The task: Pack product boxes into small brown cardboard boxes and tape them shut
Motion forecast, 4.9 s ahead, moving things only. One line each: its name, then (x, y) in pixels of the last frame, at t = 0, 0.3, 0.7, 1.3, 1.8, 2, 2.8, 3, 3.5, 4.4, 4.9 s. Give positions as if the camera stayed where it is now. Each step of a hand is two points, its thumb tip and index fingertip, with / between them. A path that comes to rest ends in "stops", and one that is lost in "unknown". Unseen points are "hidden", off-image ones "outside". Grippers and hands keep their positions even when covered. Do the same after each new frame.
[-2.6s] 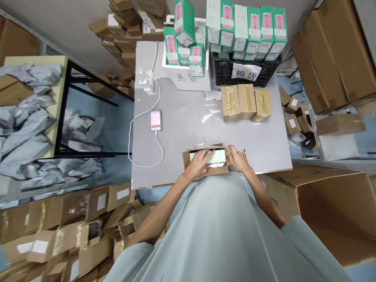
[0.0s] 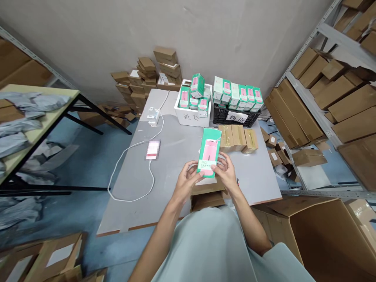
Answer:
green and pink product box: (209, 153) (223, 145) (231, 139) (217, 149) (203, 156) (202, 158) (197, 152) (196, 153) (194, 154) (225, 149) (234, 159)
left hand: (204, 171)/(198, 164) (205, 170)/(197, 163) (212, 169)/(201, 162) (205, 169)/(197, 163) (210, 173)/(203, 166) (206, 172)/(201, 162) (212, 175)/(201, 163) (205, 173)/(201, 167) (208, 175)/(195, 163) (204, 165)/(203, 163) unknown
right hand: (210, 166)/(216, 153) (210, 165)/(216, 152) (207, 164)/(217, 149) (211, 166)/(216, 153) (209, 166)/(219, 152) (212, 167)/(220, 154) (209, 164)/(221, 153) (214, 164)/(219, 157) (207, 165)/(216, 154) (210, 173)/(224, 151) (211, 192)/(214, 191)

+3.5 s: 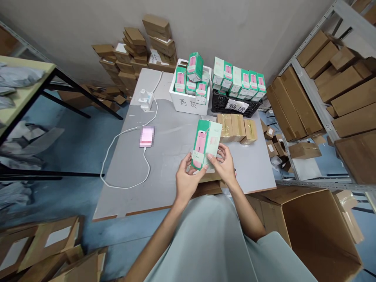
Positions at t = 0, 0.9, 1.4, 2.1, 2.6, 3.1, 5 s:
green and pink product box: (206, 144) (220, 148) (218, 163) (258, 121) (303, 69) (288, 69) (239, 103)
open small cardboard box: (209, 184) (209, 184) (209, 184) (209, 184) (209, 184) (209, 184) outside
left hand: (207, 165)/(193, 153) (202, 155)/(201, 152) unknown
right hand: (206, 155)/(215, 144) (209, 164)/(224, 141) (209, 183)/(213, 182) (243, 138)/(242, 132) (269, 90)/(264, 88) (262, 85)/(261, 86) (159, 209)/(162, 217)

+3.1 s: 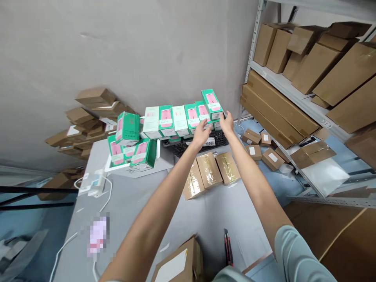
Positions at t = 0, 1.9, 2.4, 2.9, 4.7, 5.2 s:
open small cardboard box: (178, 265) outside outside outside outside outside
right hand: (218, 113)/(220, 112) outside outside (176, 275)/(182, 264) unknown

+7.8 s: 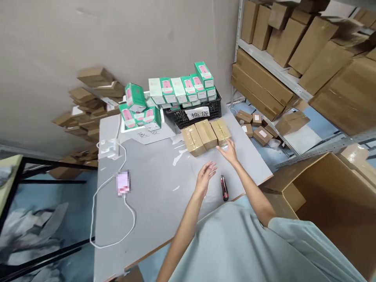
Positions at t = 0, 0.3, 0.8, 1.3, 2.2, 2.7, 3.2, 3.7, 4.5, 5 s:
taped small cardboard box with label: (222, 131) (220, 131) (229, 151) (176, 206) (184, 195) (188, 196) (187, 195) (184, 195) (188, 195) (187, 194)
left hand: (212, 165)/(212, 161) (206, 163)/(206, 161) (189, 180)/(192, 177) (164, 208)/(167, 204) unknown
right hand: (215, 147)/(221, 139) (213, 141)/(222, 133) (228, 161)/(237, 153) (190, 219)/(187, 202) (194, 197)/(199, 188) (201, 189)/(203, 190) (201, 200)/(204, 193) (196, 189)/(200, 189) (199, 198)/(202, 189) (197, 191)/(204, 195)

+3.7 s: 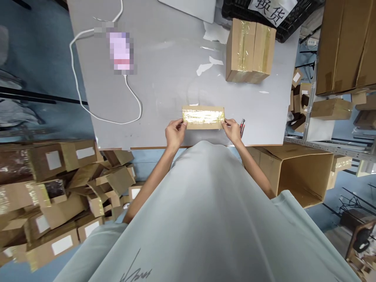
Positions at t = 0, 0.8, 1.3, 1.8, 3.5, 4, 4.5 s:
taped small cardboard box with label: (203, 118) (204, 120) (204, 118) (203, 119) (215, 122) (202, 120) (216, 124)
left hand: (186, 122)/(185, 120) (195, 129)/(191, 120) (189, 123)/(189, 123) (189, 133)/(188, 126) (203, 120)/(201, 122) (191, 116)/(188, 117) (198, 116)/(198, 122)
right hand: (220, 120)/(219, 121) (214, 129)/(216, 122) (217, 122)/(218, 128) unknown

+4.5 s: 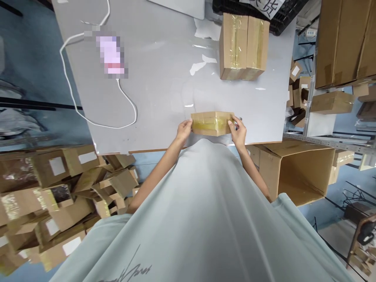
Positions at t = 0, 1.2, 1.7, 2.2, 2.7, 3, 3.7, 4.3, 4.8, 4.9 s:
taped small cardboard box with label: (212, 124) (196, 124) (197, 124) (198, 123) (198, 123) (198, 123) (198, 123) (199, 120) stops
pair of taped small cardboard boxes: (244, 47) (244, 47) (244, 47) (242, 52) (245, 56) (257, 60) (257, 51) stops
red and black utility knife: hidden (238, 129) (238, 130) (238, 130) (238, 130) (238, 130) (234, 125) (192, 124) (187, 125) (187, 123)
left hand: (194, 117)/(194, 123) (185, 127)/(175, 120) unknown
right hand: (227, 120)/(229, 114) (238, 129)/(241, 124) (219, 125)/(218, 113) (245, 71)/(258, 76) (252, 74)/(257, 72) (262, 80)/(267, 81) (232, 126)/(235, 123) (195, 125)/(200, 121) (189, 126)/(193, 124) (189, 125)/(194, 123)

